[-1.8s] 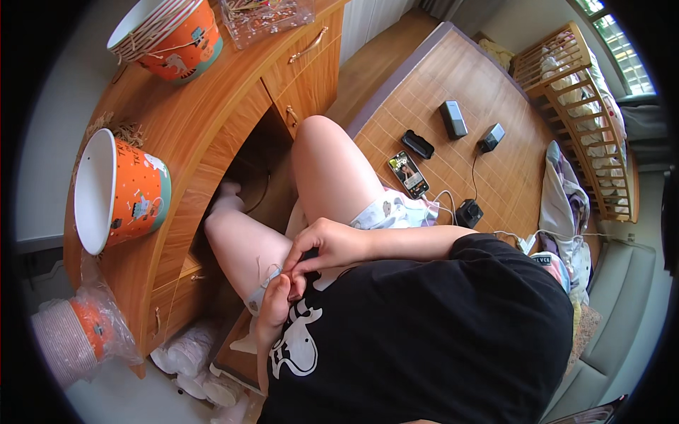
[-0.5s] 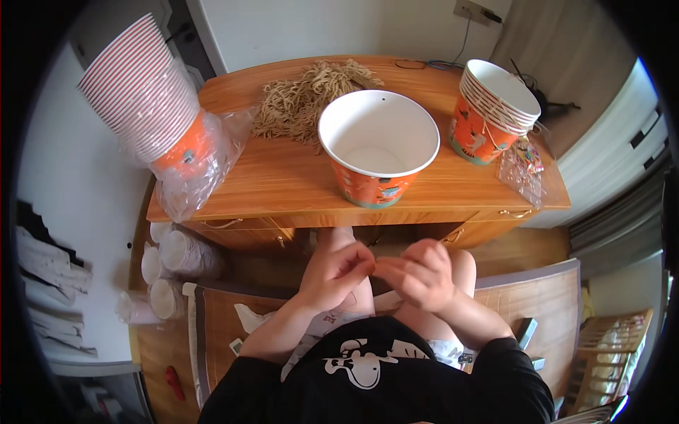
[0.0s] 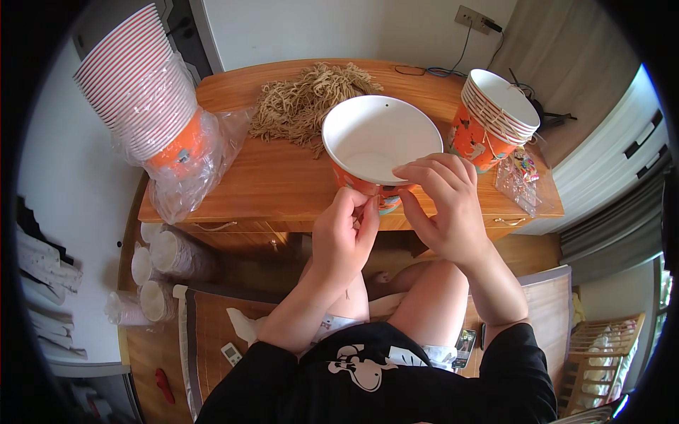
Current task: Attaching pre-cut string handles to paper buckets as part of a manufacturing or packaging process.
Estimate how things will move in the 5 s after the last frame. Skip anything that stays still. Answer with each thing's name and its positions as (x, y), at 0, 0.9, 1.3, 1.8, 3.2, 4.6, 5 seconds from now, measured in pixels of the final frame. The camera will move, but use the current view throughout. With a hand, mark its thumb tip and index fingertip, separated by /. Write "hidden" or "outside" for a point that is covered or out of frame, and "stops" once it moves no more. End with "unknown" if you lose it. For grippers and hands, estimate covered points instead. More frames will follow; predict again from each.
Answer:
orange paper bucket: (382, 152) (372, 152) (373, 150) (364, 148) (378, 150) stops
tan string handle: (355, 225) (360, 214) (370, 194) (373, 181) (375, 225) (364, 228) (369, 211)
left hand: (374, 202)/(364, 207) (372, 199)/(364, 202) (375, 196)/(367, 197) (363, 203)/(366, 203) (364, 205)/(369, 197) (364, 215)/(360, 198) (358, 206)/(357, 196)
right hand: (410, 194)/(403, 174) (388, 167)/(378, 166) (387, 175)/(380, 175) (386, 179)/(386, 166) (375, 222)/(386, 207) (375, 217)/(368, 195) (373, 207)/(382, 195)

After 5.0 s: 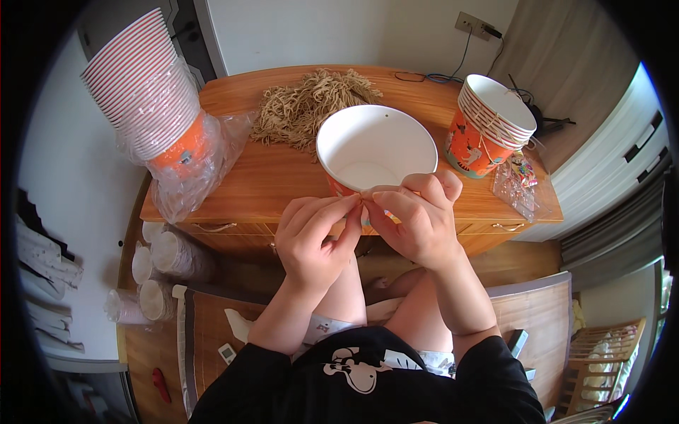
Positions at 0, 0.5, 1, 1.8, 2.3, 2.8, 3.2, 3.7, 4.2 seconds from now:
tan string handle: (364, 212) (366, 229) (369, 229) (365, 223) (378, 233) (383, 225) (387, 231) (392, 221) (402, 249)
left hand: (353, 208)/(352, 197) (358, 209)/(354, 200) (356, 207)/(358, 202) (358, 209)/(361, 199) (367, 206)/(367, 188) (371, 197)/(370, 189) (371, 199)/(375, 186) (379, 209)/(393, 203) (380, 210)/(390, 208)
right hand: (368, 208)/(376, 196) (370, 206)/(380, 192) (370, 206)/(375, 189) (374, 203)/(377, 187) (379, 207)/(388, 196) (394, 234)/(417, 206) (393, 232)/(421, 201) (389, 230)/(398, 214) (404, 239)/(398, 246)

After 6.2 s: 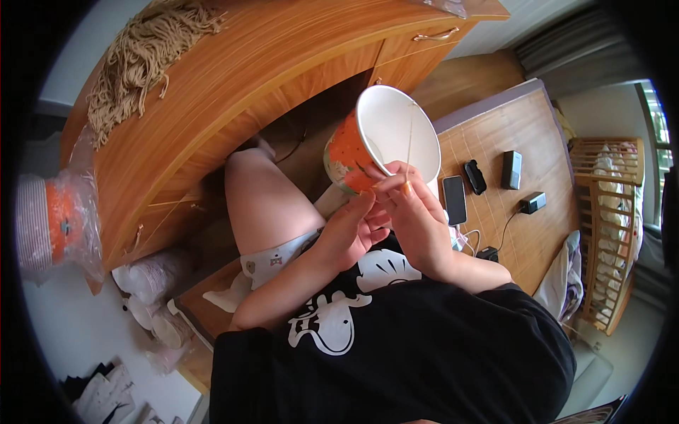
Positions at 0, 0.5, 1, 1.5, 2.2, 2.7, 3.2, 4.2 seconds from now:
orange paper bucket: (382, 143) (378, 166) (307, 31) (148, 88) (156, 82) (156, 82) (151, 85) (168, 75)
tan string handle: (408, 159) (413, 207) (400, 192) (150, 144) (152, 150) (153, 109) (149, 94) (152, 42)
left hand: (366, 192)/(384, 195) (325, 184)/(338, 205) (194, 239)/(233, 229) (133, 229)/(174, 241) (170, 203)/(205, 233) (174, 183)/(204, 186) (165, 159)/(182, 156) (173, 142)/(182, 138)
right hand: (403, 186)/(376, 191) (419, 218)/(392, 230) (364, 219)/(315, 214) (152, 152)/(154, 166) (191, 179)/(170, 150) (182, 169)/(152, 150) (148, 135)/(102, 104) (140, 105)/(97, 99)

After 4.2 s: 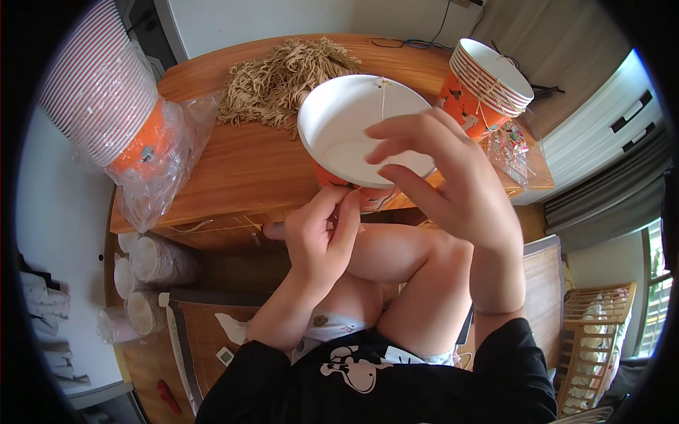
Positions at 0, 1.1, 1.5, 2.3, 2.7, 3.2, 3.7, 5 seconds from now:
orange paper bucket: (363, 141) (373, 138) (375, 140) (376, 136) (374, 136) (376, 136) (376, 130) (379, 135)
tan string handle: (382, 114) (388, 145) (395, 168) (388, 175) (388, 172) (399, 168) (401, 126) (400, 144)
left hand: (353, 196)/(358, 198) (342, 196)/(355, 198) (346, 192)/(351, 197) (338, 197)/(336, 190) (339, 199)/(337, 190) (344, 202)/(340, 194) (343, 203)/(341, 192) (340, 198)/(338, 189)
right hand: (392, 170)/(378, 136) (370, 231)/(360, 216) (360, 233)/(373, 220) (367, 248)/(372, 242) (366, 242)/(378, 230) (372, 208)/(386, 190) (361, 196)/(355, 176) (365, 200)/(381, 181)

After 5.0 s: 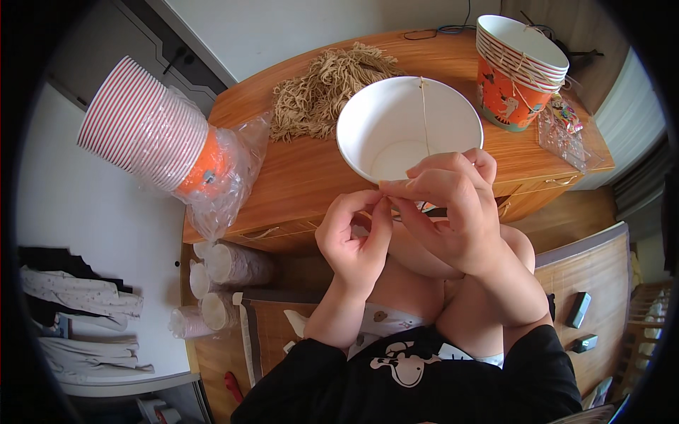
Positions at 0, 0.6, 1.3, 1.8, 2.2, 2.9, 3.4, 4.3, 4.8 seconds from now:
orange paper bucket: (410, 136) (410, 136) (414, 135) (413, 137) (396, 138) (395, 133) (398, 135) (403, 137) outside
tan string handle: (428, 143) (425, 151) (433, 153) (435, 153) (436, 153) (425, 151) (424, 157) (443, 168) (457, 8)
left hand: (380, 201)/(376, 193) (380, 202)/(377, 194) (388, 215)/(388, 198) (397, 196)/(399, 177) (401, 192)/(404, 185) (396, 194)/(399, 180) (413, 196)/(418, 189) (403, 196)/(390, 187) outside
right hand: (399, 203)/(402, 185) (395, 214)/(401, 195) (402, 203)/(416, 188) (415, 216)/(431, 208) (435, 216)/(456, 188) (421, 208)/(436, 190) (434, 211)/(460, 197) (473, 144)/(476, 119) (453, 150)/(457, 140)

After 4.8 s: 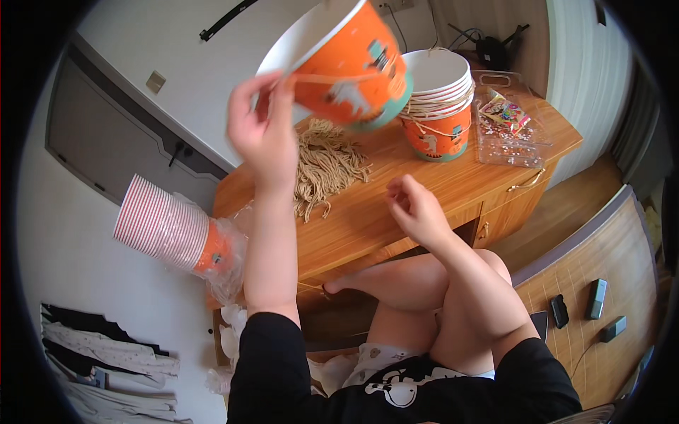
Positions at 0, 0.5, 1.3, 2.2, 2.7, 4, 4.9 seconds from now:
orange paper bucket: (342, 66) (410, 39) (425, 64) stops
tan string handle: (345, 78) (421, 52) (440, 85) stops
orange paper bucket: hidden hidden hidden (132, 209) (118, 198) (338, 198) (313, 207)
tan string handle: hidden hidden hidden hidden (311, 171) (418, 250) (329, 272)
left hand: (289, 84)/(276, 81) (389, 42)/(381, 40) (412, 97)/(406, 73) (120, 197)/(123, 199) (110, 189)/(107, 189) (286, 227)/(294, 216) (321, 268)/(337, 273)
right hand: (389, 201)/(392, 191) (389, 211)/(390, 202) (387, 216)/(386, 205) (326, 188)/(333, 185) (306, 167)/(312, 166) (432, 238)/(439, 234) (345, 313)/(357, 308)

